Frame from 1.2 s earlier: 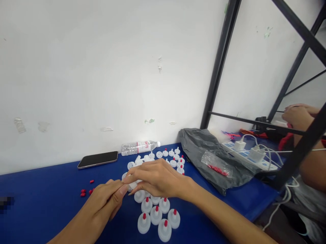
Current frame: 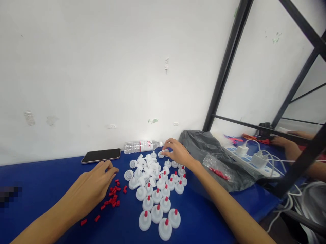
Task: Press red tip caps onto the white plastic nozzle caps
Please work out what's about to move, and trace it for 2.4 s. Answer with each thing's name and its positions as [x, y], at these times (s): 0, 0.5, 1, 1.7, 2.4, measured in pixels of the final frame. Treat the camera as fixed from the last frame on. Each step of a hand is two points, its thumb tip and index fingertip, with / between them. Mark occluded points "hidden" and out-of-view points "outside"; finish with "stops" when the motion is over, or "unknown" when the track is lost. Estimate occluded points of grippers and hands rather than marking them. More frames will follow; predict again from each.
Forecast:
white plastic nozzle cap: hidden hidden hidden [150, 165] [136, 184]
left hand: [108, 174]/[115, 174] [112, 176]/[113, 182] [113, 178]/[111, 186] [119, 175]/[119, 178] [125, 189]/[128, 195]
right hand: [162, 152]/[163, 148] [161, 154]/[162, 149] [163, 153]/[163, 147] [147, 161]/[141, 155] [126, 197]/[127, 178]

